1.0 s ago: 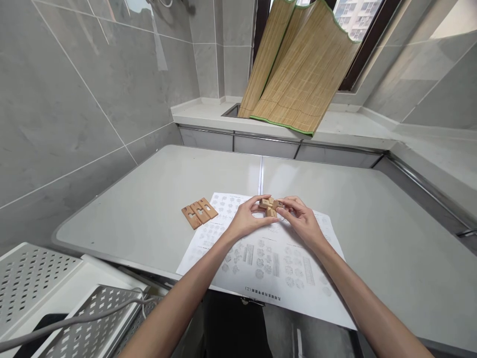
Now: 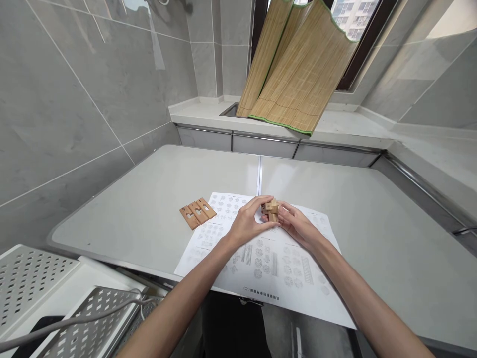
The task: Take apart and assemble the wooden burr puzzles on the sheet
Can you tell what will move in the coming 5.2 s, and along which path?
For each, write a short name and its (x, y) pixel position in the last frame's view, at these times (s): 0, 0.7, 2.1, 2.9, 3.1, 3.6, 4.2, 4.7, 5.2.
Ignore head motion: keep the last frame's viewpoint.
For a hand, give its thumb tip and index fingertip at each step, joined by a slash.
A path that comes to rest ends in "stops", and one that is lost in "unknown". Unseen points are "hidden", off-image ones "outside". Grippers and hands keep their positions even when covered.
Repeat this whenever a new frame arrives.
small light wooden burr puzzle: (271, 211) (272, 208) (307, 201) (312, 203) stops
flat brown slotted puzzle piece: (189, 217) (189, 217) (189, 217) (189, 217) (200, 216) (205, 216) (276, 230) (260, 225) (248, 214)
flat brown notched puzzle piece: (198, 212) (198, 212) (198, 212) (203, 212) (204, 212) (208, 211) (274, 226) (266, 225) (263, 228)
flat brown slotted puzzle piece: (206, 208) (206, 208) (206, 208) (208, 210) (209, 210) (212, 210) (279, 225) (275, 224) (276, 220)
left hand: (280, 225)/(276, 198) (281, 224)/(276, 197) (269, 211)/(268, 203) (230, 213)/(220, 198) (216, 217)/(198, 197) (214, 217)/(205, 200) (279, 242)/(277, 212) (263, 241)/(258, 208) (241, 215)/(238, 213)
right hand: (279, 205)/(266, 203) (279, 203)/(270, 205) (319, 197)/(318, 203) (279, 212)/(280, 217) (279, 213)/(279, 218) (279, 212)/(279, 217) (278, 210)/(278, 215) (269, 224)/(271, 212) (269, 232)/(271, 206)

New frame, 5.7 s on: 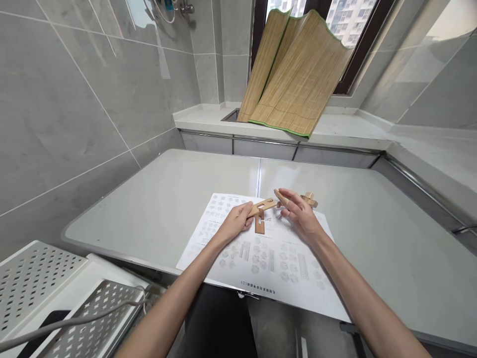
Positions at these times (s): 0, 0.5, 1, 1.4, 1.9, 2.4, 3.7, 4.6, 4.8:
flat brown slotted puzzle piece: (262, 207) (264, 206) (260, 207) (260, 209) (259, 211) (267, 223) (266, 205) stops
flat brown slotted puzzle piece: (281, 197) (279, 199) (276, 202) (276, 202) (274, 203) (270, 205) (289, 197) (280, 197) (277, 198)
left hand: (255, 202)/(252, 218) (260, 203)/(266, 217) (261, 205)/(263, 218) (258, 203)/(270, 210) (248, 196)/(263, 196) (262, 207)/(264, 206) (263, 204)/(266, 212) stops
right hand: (285, 200)/(279, 191) (285, 205)/(276, 193) (283, 208)/(275, 194) (285, 210)/(274, 194) (284, 207)/(272, 195) (280, 206)/(269, 199) (306, 194)/(285, 192) (294, 201)/(277, 190) (291, 203)/(275, 191)

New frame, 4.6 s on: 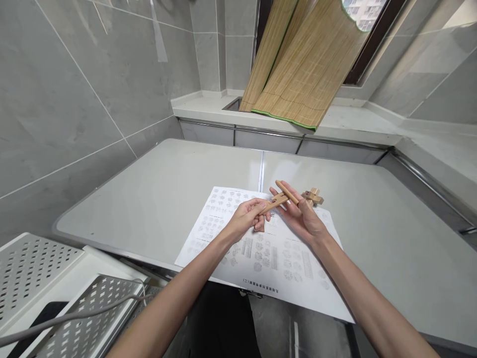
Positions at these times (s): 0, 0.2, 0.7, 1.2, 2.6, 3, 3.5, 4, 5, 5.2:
flat brown slotted puzzle piece: (274, 204) (272, 204) (272, 204) (276, 208) (225, 165) (252, 181) (259, 195) (267, 204) (267, 226) (268, 227)
flat brown notched puzzle piece: (259, 225) (259, 225) (259, 225) (259, 225) (256, 218) (257, 209) (291, 185) (293, 187) (272, 212) (268, 215)
flat brown slotted puzzle piece: (288, 193) (285, 194) (283, 195) (269, 208) (221, 169) (245, 184) (253, 194) (258, 201) (257, 218) (256, 220)
left hand: (268, 203)/(272, 208) (268, 202)/(271, 207) (267, 202)/(267, 210) (270, 204)/(264, 209) (221, 169)/(220, 175) (245, 183)/(242, 187) (251, 194)/(252, 197) (257, 199)/(257, 202) (264, 212)/(263, 216) (264, 212)/(263, 216)
right hand: (303, 198)/(283, 184) (299, 200)/(281, 186) (289, 208)/(280, 186) (269, 224)/(268, 192) (256, 234)/(254, 206) (256, 227)/(262, 197) (289, 193)/(299, 180) (291, 192)/(295, 182) (274, 212)/(271, 212) (274, 208)/(270, 210)

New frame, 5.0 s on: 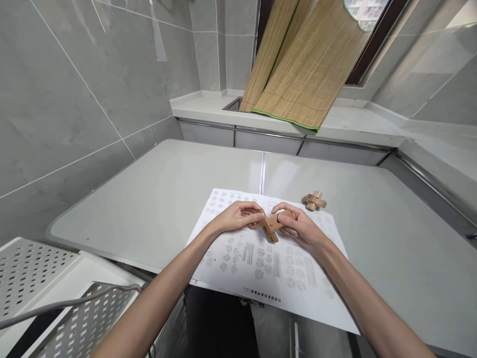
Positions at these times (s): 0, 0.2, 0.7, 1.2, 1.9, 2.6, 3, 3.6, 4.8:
flat brown slotted puzzle piece: (269, 232) (270, 233) (271, 231) (270, 229) (270, 228) (271, 221) (269, 221) (269, 220) (275, 201)
flat brown notched puzzle piece: (277, 221) (273, 223) (273, 220) (271, 219) (269, 217) (268, 210) (268, 211) (269, 209) (277, 198)
flat brown slotted puzzle piece: (259, 223) (258, 225) (259, 223) (259, 222) (260, 221) (263, 212) (262, 212) (262, 212) (272, 200)
left hand: (266, 217)/(264, 221) (266, 217)/(264, 221) (264, 215)/(264, 219) (265, 214)/(265, 217) (263, 210)/(268, 213) (266, 226)/(271, 204) (266, 220)/(272, 207) (273, 238)/(270, 205) (269, 223)/(264, 193)
right hand: (276, 217)/(274, 217) (277, 213)/(272, 215) (278, 206)/(271, 213) (272, 209)/(269, 214) (274, 207)/(270, 210) (275, 207)/(273, 212) (273, 208)/(271, 213) (270, 208)/(269, 212) (280, 205)/(284, 213)

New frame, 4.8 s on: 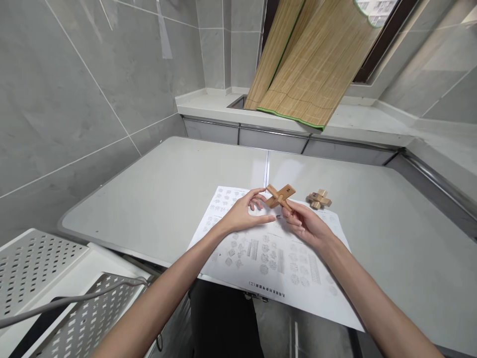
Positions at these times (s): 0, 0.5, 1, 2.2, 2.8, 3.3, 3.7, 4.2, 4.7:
flat brown slotted puzzle piece: (279, 198) (297, 192) (301, 191) stops
flat brown notched puzzle piece: (282, 195) (299, 192) (303, 191) stops
flat brown slotted puzzle piece: (277, 197) (295, 193) (299, 191) stops
left hand: (274, 219)/(268, 190) (264, 197)/(260, 189) (241, 178)/(253, 190) (243, 206)/(246, 213) stops
right hand: (285, 201)/(288, 210) (296, 195)/(302, 197) (289, 195)/(291, 202) (275, 224)/(275, 224) (274, 229)/(275, 225) (326, 219)/(323, 219) (343, 215)/(338, 208) (326, 198)/(328, 199) (332, 195)/(326, 196)

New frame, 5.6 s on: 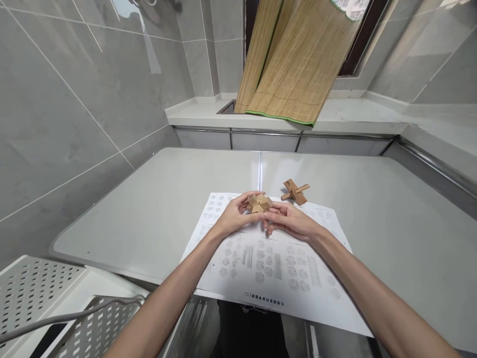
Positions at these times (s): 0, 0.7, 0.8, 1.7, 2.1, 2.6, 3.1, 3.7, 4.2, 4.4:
light notched wooden block: hidden hidden hidden (247, 203) (248, 199) (242, 190) (230, 204) (235, 211) (243, 214) (243, 214)
light notched wooden block: hidden hidden hidden (263, 196) (263, 200) (256, 210) (261, 204) (263, 205) (255, 213) (255, 212)
left hand: (266, 217)/(265, 194) (269, 217)/(262, 194) (269, 216)/(261, 194) (255, 206)/(253, 199) (252, 203)/(253, 199) (241, 196)/(237, 202) (234, 208)/(227, 214) (248, 213)/(241, 199) (260, 221)/(254, 197) (259, 221)/(254, 199)
right hand: (265, 216)/(261, 215) (263, 210)/(264, 208) (263, 208)/(265, 207) (267, 203)/(265, 200) (266, 208)/(259, 205) (259, 216)/(257, 212) (269, 211)/(270, 212) (270, 210)/(274, 213) (260, 216)/(260, 215) (261, 214)/(265, 217)

